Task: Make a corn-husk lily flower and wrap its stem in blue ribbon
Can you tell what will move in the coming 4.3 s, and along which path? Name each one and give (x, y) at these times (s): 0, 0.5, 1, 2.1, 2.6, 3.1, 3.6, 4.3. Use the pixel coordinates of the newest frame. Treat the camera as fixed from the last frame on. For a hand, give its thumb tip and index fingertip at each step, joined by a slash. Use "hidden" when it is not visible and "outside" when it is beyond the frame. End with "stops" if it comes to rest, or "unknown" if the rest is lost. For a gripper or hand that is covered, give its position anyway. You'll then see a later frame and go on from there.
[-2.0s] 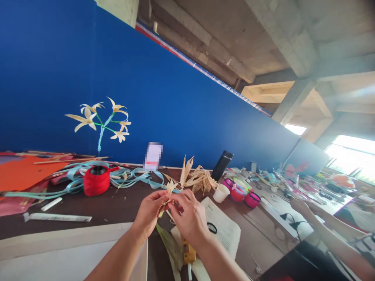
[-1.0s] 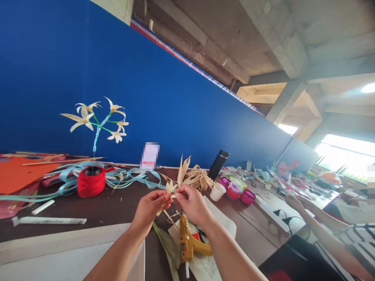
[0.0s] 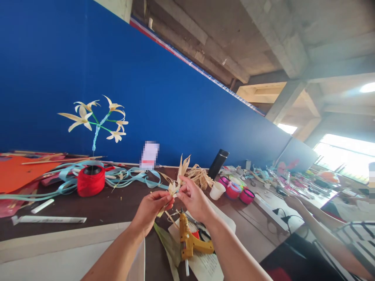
yellow hot glue gun: (188, 240) (188, 240) (187, 238) (191, 220) (192, 222) (191, 221) stops
right hand: (179, 194)/(179, 177) (180, 192)/(179, 177) (203, 247)/(194, 230) (188, 232)/(189, 221) (190, 234)/(194, 215) (189, 232)/(189, 219) (191, 233)/(191, 215) (191, 233)/(193, 216)

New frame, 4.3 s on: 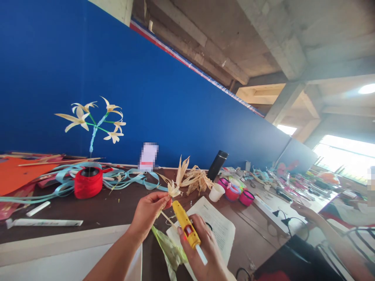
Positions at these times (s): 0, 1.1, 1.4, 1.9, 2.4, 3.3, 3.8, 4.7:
yellow hot glue gun: (186, 225) (185, 225) (183, 221) (186, 222) (185, 221) (185, 240) (182, 241) (182, 241)
right hand: (189, 236)/(191, 219) (186, 231)/(186, 232) (186, 233)/(185, 219) (188, 232)/(188, 218) (187, 233)/(188, 216) (194, 248)/(189, 235) (191, 201)/(187, 194) (178, 196)/(175, 196)

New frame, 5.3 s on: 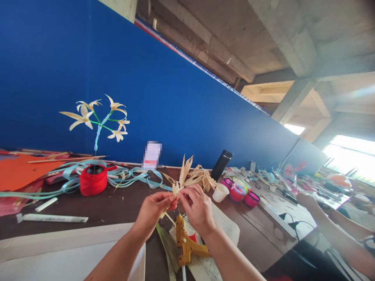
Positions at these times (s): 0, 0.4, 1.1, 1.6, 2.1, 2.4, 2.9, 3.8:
small corn-husk lily flower: (176, 190) (177, 191) (176, 190) (178, 190) (178, 189) (177, 190) (180, 190) (183, 189)
right hand: (182, 194)/(179, 195) (182, 194)/(180, 195) (187, 200)/(190, 188) (180, 200)/(178, 198) (177, 196)/(175, 196) (176, 196)/(174, 196) (179, 195)/(177, 197) (184, 197)/(181, 200)

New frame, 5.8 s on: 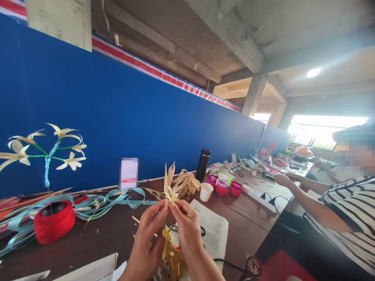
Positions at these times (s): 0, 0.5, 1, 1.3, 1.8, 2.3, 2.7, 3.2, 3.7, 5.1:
small corn-husk lily flower: (172, 197) (163, 200) (154, 216) (155, 216) stops
left hand: (157, 234)/(169, 207) (143, 210)/(143, 199) (143, 203)/(147, 209) (153, 206)/(151, 218) (153, 212)/(152, 219) (155, 217)/(152, 224) (155, 220)/(153, 227) (156, 217)/(154, 226) (156, 219)/(153, 225) (156, 217)/(154, 221)
right hand: (171, 204)/(169, 206) (170, 206)/(167, 208) (163, 217)/(161, 218) (164, 218)/(162, 220) (165, 218)/(162, 220) (162, 220)/(159, 221) stops

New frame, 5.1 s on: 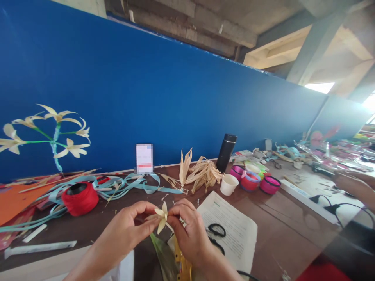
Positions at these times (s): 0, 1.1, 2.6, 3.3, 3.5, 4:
small corn-husk lily flower: (163, 216) (159, 225) (164, 222) (183, 196) (184, 194) (186, 193)
left hand: (162, 217)/(162, 217) (160, 214)/(160, 221) (163, 216)/(158, 227) (171, 214)/(168, 215) (176, 216)/(169, 202) (181, 214)/(178, 210)
right hand: (170, 217)/(168, 222) (168, 224)/(163, 225) (168, 222)/(169, 227) (181, 202)/(182, 205) (182, 201)/(183, 205) (185, 200)/(187, 203)

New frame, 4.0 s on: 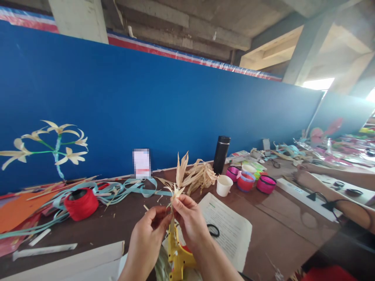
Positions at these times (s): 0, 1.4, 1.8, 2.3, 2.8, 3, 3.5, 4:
left hand: (172, 214)/(170, 211) (163, 218)/(167, 216) (167, 218)/(168, 213) (168, 216)/(171, 223) (169, 219)/(170, 221) (170, 221)/(173, 222) (170, 222)/(172, 222) (163, 220)/(167, 221)
right hand: (175, 200)/(177, 204) (174, 201)/(175, 207) (173, 200)/(174, 206) (170, 204)/(171, 209) (172, 201)/(174, 206) (173, 200)/(174, 203) (173, 201)/(173, 204) (171, 202)/(172, 206)

